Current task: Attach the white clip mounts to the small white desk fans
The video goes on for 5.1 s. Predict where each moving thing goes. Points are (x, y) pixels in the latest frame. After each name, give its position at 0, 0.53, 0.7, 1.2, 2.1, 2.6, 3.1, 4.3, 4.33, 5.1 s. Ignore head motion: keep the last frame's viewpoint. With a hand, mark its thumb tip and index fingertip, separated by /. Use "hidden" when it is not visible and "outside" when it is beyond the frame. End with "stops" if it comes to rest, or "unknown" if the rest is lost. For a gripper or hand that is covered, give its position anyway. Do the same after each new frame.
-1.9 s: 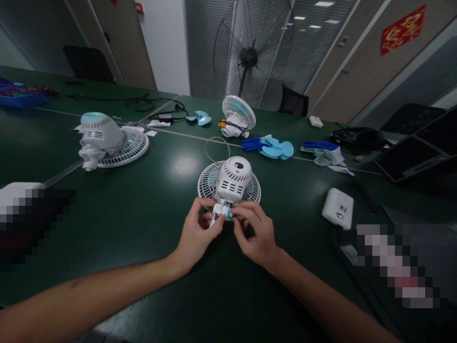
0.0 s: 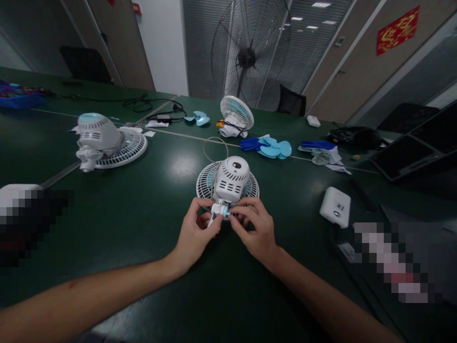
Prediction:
right hand: (233, 217)/(231, 212) (232, 215)/(231, 217) (234, 218)/(230, 212) (235, 217)/(230, 210) (235, 220)/(227, 214) (235, 223)/(223, 217) (234, 221)/(223, 215) (229, 211)/(227, 210) (229, 210)/(227, 210) (237, 221)/(227, 216)

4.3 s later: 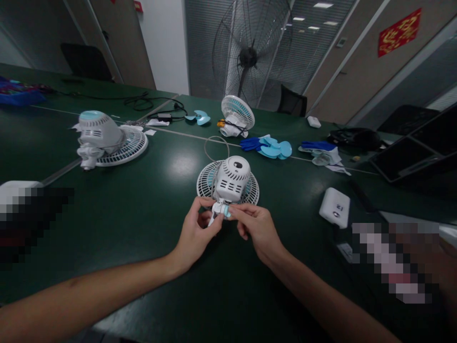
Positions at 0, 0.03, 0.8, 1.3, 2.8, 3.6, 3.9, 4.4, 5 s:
right hand: (229, 210)/(228, 209) (230, 209)/(228, 210) (237, 220)/(228, 215) (229, 212)/(228, 211) (237, 221)/(226, 216) (236, 220)/(228, 217) (229, 210)/(229, 209) (236, 223)/(226, 218) (236, 221)/(227, 214)

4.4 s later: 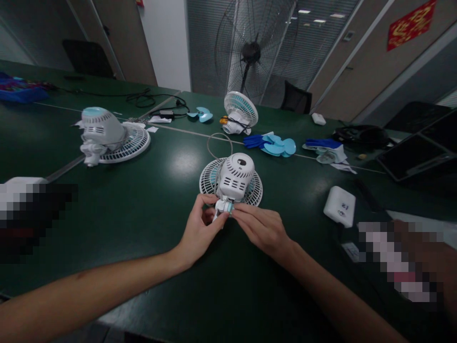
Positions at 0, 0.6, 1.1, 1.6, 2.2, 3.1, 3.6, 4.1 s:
small white desk fan with open motor top: (233, 180) (234, 181) (233, 180) (234, 181) (210, 139) (204, 132) stops
light blue locking knob: (231, 208) (232, 208) (233, 210) (233, 209) (201, 147) (195, 139) stops
left hand: (228, 213)/(218, 204) (227, 214)/(218, 203) (228, 214)/(218, 204) (231, 217)/(236, 203) (202, 152)/(202, 144) (114, 148)/(104, 136) (120, 144)/(110, 137) (121, 142)/(112, 137)
right hand: (240, 221)/(230, 215) (240, 219)/(231, 212) (234, 210)/(233, 212) (241, 203)/(244, 203) (239, 208)/(241, 207) (240, 218)/(237, 215) (421, 238)/(418, 232) (417, 251)/(418, 236)

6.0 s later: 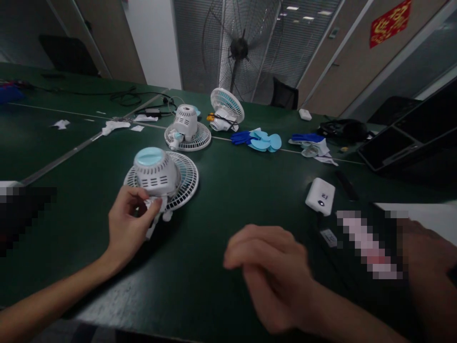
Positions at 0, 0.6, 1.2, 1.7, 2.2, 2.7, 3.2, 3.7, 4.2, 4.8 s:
small white desk fan with blue motor cap: (161, 177) (239, 177) stops
white plastic clip mount: (154, 213) (230, 197) (218, 201) (208, 205) (206, 199) (207, 200) (215, 196) (223, 201) stops
small white locking knob: (167, 215) (210, 209) (250, 203) (241, 203) (239, 202) (241, 200) (236, 200) stops
left hand: (161, 201)/(146, 201) (232, 195)/(231, 191) (205, 212)/(212, 201) (215, 210)/(218, 197) (210, 204)/(207, 191) (212, 207)/(208, 191) (218, 206)/(217, 192) (220, 215)/(223, 194) stops
right hand: (226, 257)/(208, 261) (225, 221)/(225, 214) (247, 210)/(251, 200) (242, 209)/(243, 199) (240, 209)/(240, 200) (241, 207)/(242, 197) (237, 207)/(237, 198) (241, 205)/(235, 195) (243, 205)/(234, 191) (239, 207)/(236, 198)

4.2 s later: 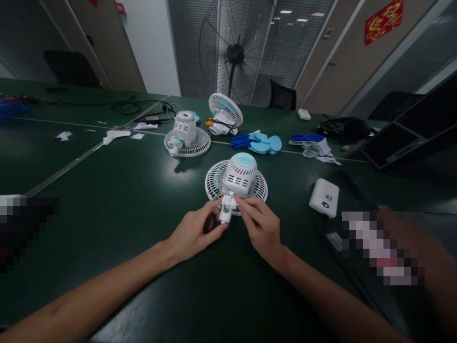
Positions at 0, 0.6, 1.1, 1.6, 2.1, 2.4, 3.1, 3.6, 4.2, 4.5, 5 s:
left hand: (224, 226)/(227, 201) (223, 224)/(226, 202) (224, 229)/(230, 206) (221, 226)/(227, 203) (222, 226)/(227, 203) (226, 219)/(226, 201) (229, 212)/(227, 199) stops
right hand: (245, 211)/(235, 198) (241, 213)/(238, 204) (240, 208)/(239, 215) (241, 214)/(239, 209) (238, 215)/(234, 211) (241, 214)/(234, 209) (239, 214)/(235, 205) (242, 212)/(234, 206) (238, 214)/(235, 204) (237, 213)/(236, 208) (235, 205)/(237, 205)

